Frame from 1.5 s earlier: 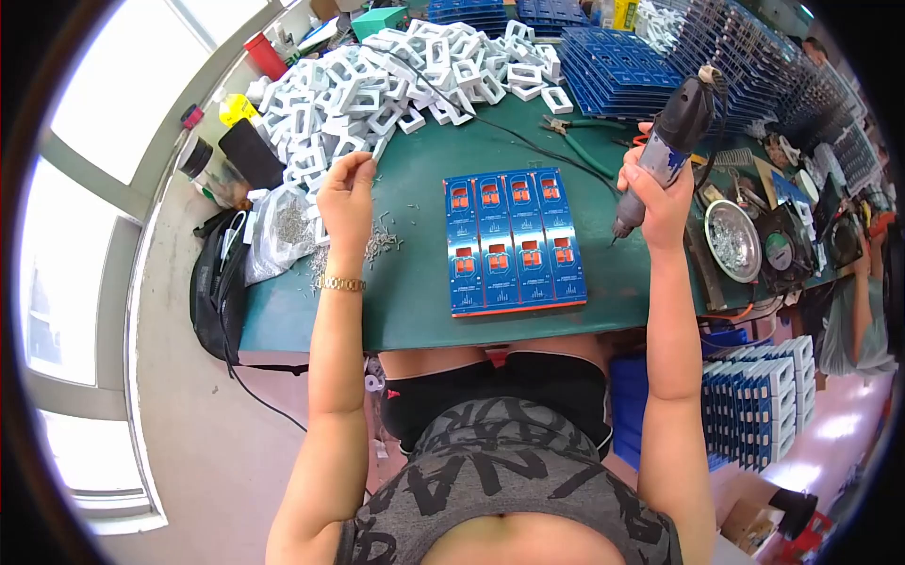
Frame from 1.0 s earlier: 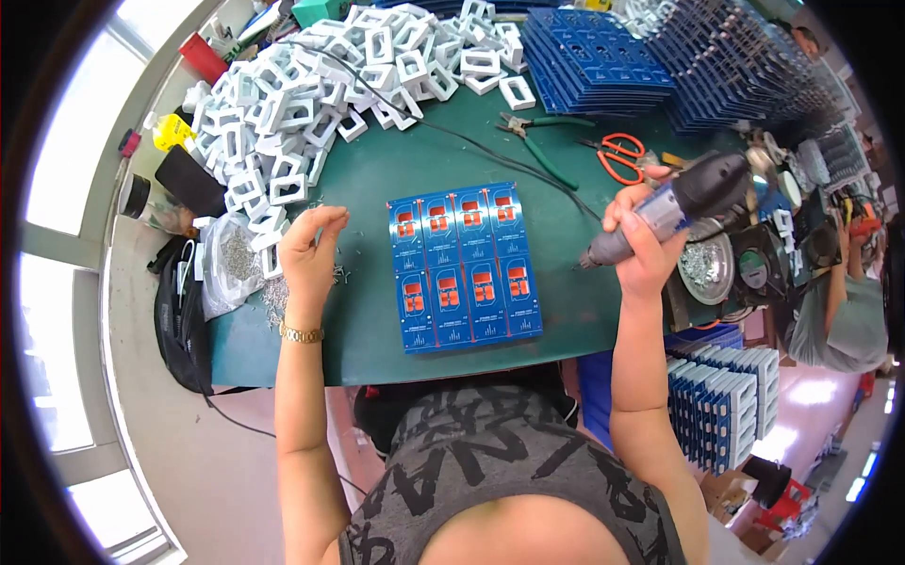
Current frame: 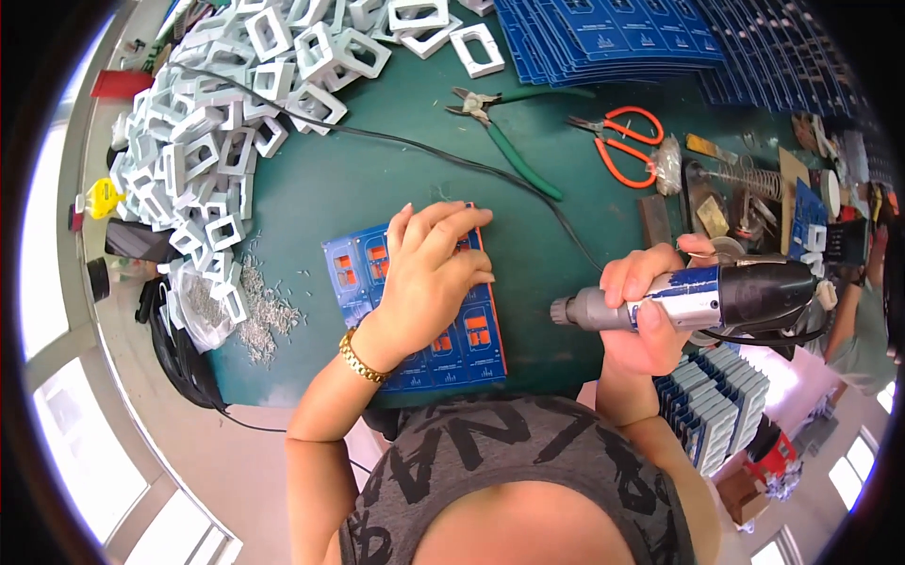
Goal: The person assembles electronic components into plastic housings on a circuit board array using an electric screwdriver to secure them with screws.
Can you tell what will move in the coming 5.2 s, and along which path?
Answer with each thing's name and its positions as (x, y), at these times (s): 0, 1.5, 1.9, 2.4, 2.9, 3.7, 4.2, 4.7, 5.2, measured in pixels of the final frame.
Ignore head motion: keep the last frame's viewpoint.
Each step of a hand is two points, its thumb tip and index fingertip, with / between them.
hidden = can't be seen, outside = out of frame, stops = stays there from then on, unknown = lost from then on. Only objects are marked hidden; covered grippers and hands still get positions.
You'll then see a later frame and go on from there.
blue, silver and black electric screwdriver: (689, 299) (654, 304) (640, 316) (589, 339) (541, 333) (641, 328) (616, 326) (605, 339) (599, 343)
left hand: (479, 277)/(478, 269) (482, 277)/(486, 264) (483, 275)/(486, 263) (384, 272)/(381, 242) (318, 278)/(309, 274) (342, 258)/(339, 247) (452, 262)/(453, 258) (448, 281)/(452, 270) (432, 275)/(431, 269)
right hand: (640, 307)/(686, 227) (635, 334)/(702, 225) (611, 354)/(687, 252) (510, 327)/(576, 263) (484, 327)/(525, 273) (569, 326)/(672, 243) (534, 318)/(646, 249) (520, 333)/(600, 276) (488, 342)/(532, 287)

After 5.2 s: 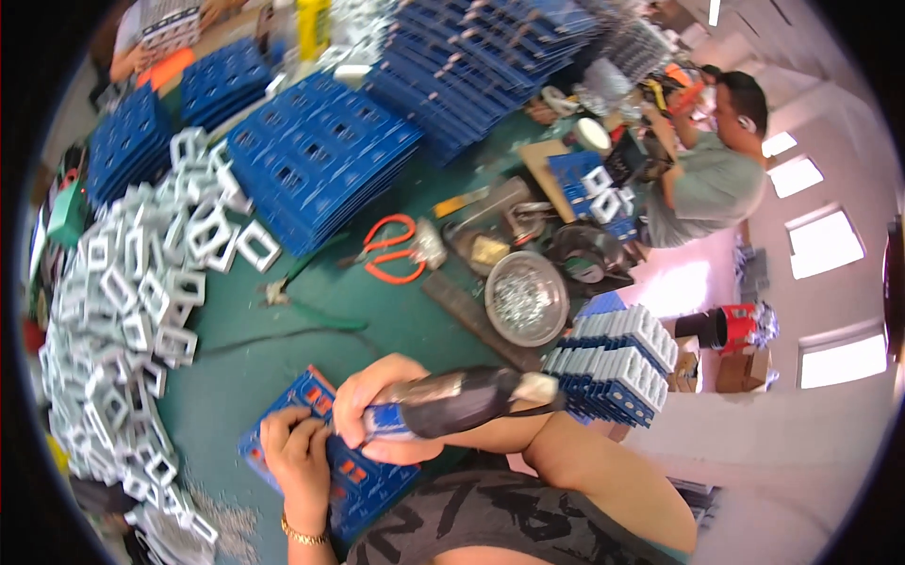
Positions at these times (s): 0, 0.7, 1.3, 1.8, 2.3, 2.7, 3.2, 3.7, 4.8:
blue, silver and black electric screwdriver: (431, 407) (417, 419) (420, 445) (379, 454) (357, 468) (362, 392) (382, 380) (389, 416) (394, 406)
left hand: (321, 431)/(316, 428) (322, 428)/(317, 427) (322, 429)/(317, 425) (324, 428)/(318, 418) (255, 485)/(246, 485) (243, 465)/(237, 468) (245, 454)/(239, 456) (314, 420)/(307, 414) (331, 429)/(326, 423)
right hand: (367, 452)/(354, 403) (363, 459)/(346, 419) (363, 470)/(351, 437) (339, 473)/(317, 446) (339, 503)/(299, 468) (345, 436)/(308, 362) (360, 408)/(342, 318) (350, 436)/(348, 374) (364, 441)/(360, 359)

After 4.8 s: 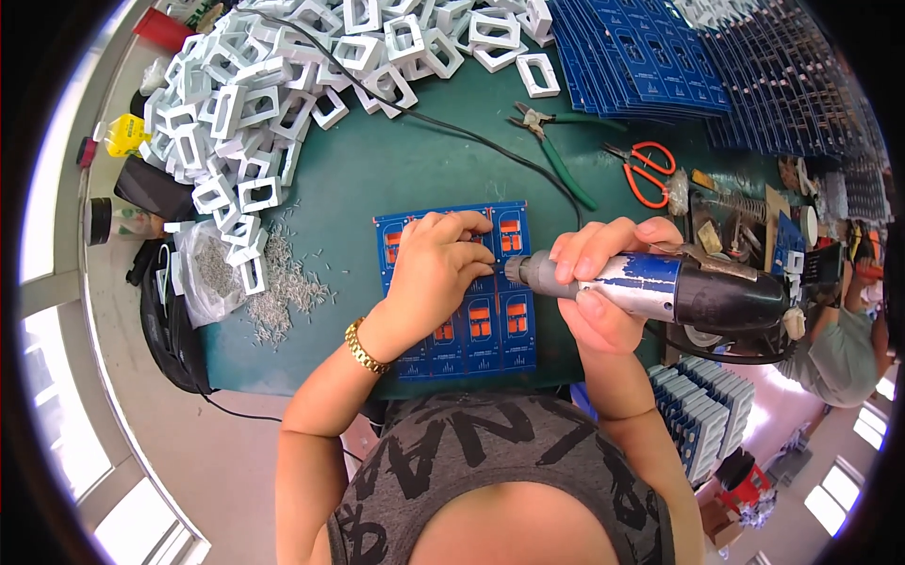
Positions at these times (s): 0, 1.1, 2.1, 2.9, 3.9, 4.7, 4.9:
blue, silver and black electric screwdriver: (648, 285) (630, 324) (594, 275) (618, 254) (600, 291) (592, 287) (587, 288)
left hand: (483, 271)/(484, 262) (488, 268)/(487, 261) (364, 278)/(356, 263) (351, 268)/(351, 264) (459, 272)/(463, 258) stops
right hand: (579, 297)/(652, 222) (548, 313)/(622, 270) (502, 282)/(553, 226) (558, 274)/(625, 175) (532, 305)/(612, 219) (535, 308)/(612, 234) (524, 312)/(593, 236)

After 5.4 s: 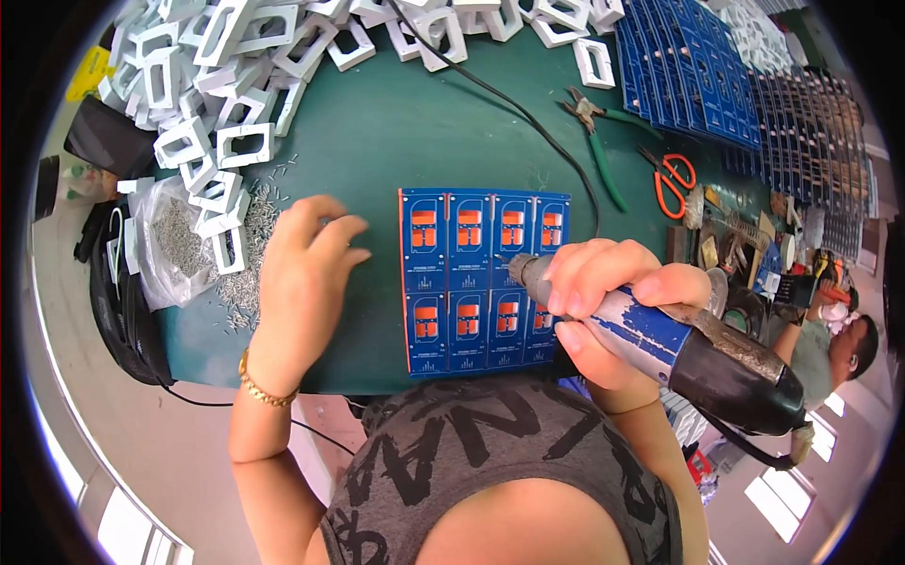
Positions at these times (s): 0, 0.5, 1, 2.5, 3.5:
blue, silver and black electric screwdriver: (653, 339) (636, 343) (667, 378) (651, 340) (657, 287)
left hand: (355, 261)/(355, 231) (348, 258)/(343, 245) (480, 251)/(477, 241) (469, 249)/(471, 245) (343, 207)/(336, 193)
right hand: (552, 324)/(644, 288) (534, 324)/(614, 274) (589, 345)/(689, 334) (562, 321)/(663, 287) (585, 308)/(658, 234)

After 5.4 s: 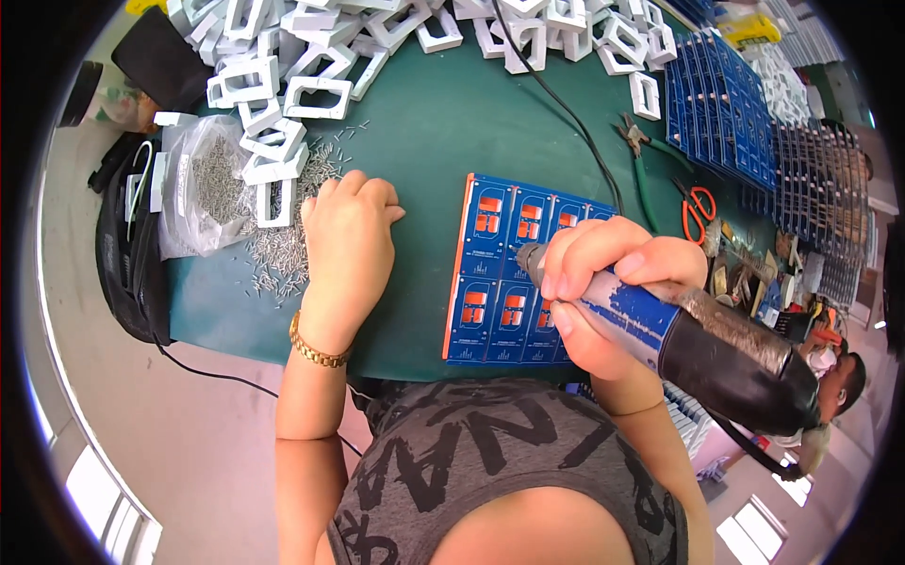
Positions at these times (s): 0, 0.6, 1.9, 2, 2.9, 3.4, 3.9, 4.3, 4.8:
blue, silver and black electric screwdriver: (653, 332) (689, 266) (672, 353) (667, 356) (636, 366) (661, 340) (704, 353) (694, 361) (696, 358)
left hand: (393, 212)/(386, 204) (486, 253)/(484, 247) (489, 284)/(490, 277) (490, 283)/(491, 277) (417, 206)/(416, 195) (463, 235)/(466, 224) (517, 280)/(526, 277) stops
right hand: (546, 311)/(628, 266) (611, 267)/(685, 192) (613, 362)/(696, 306) (606, 361)/(691, 309) (550, 348)/(633, 314) (574, 346)/(649, 282) (659, 341)/(733, 299) (634, 343)/(716, 310) (635, 338)/(714, 295)

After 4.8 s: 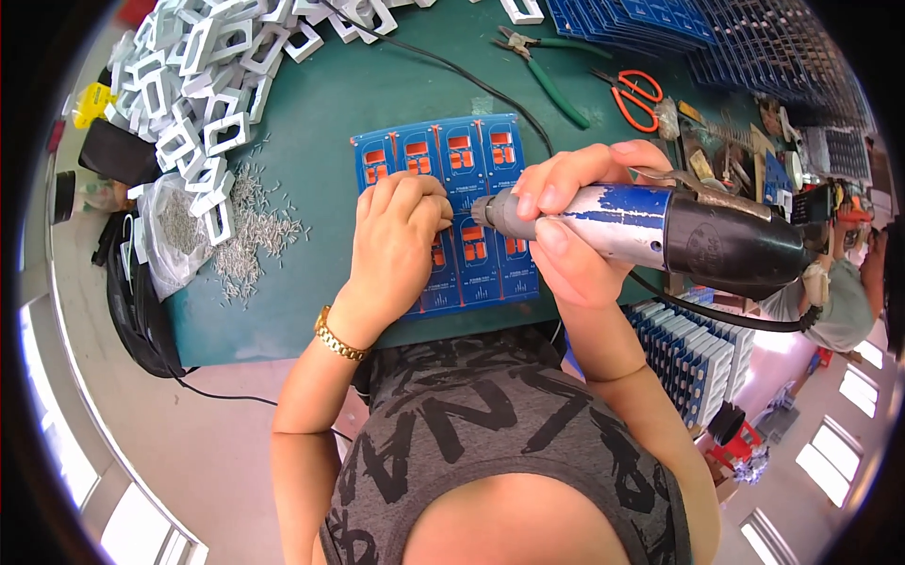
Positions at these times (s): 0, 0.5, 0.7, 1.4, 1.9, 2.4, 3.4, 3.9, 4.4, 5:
blue, silver and black electric screwdriver: (633, 226) (641, 236) (642, 236) (623, 244) (594, 244) (560, 209) (651, 226) (641, 238) (631, 249) (601, 245)
left hand: (441, 222)/(445, 214) (434, 219)/(438, 209) (434, 219)/(441, 212) (439, 227)/(436, 216) (391, 212)/(378, 186) (283, 192)/(276, 188) (453, 218)/(455, 209) (450, 222)/(454, 214) (448, 222)/(449, 220) (456, 227)/(456, 218)
right hand: (532, 225)/(619, 134) (537, 225)/(621, 146) (536, 225)/(622, 148) (524, 249)/(605, 163) (498, 231)/(581, 142) (457, 213)/(519, 124) (579, 228)/(666, 131) (560, 239)/(663, 151) (548, 252)/(649, 179) (503, 250)/(591, 156)

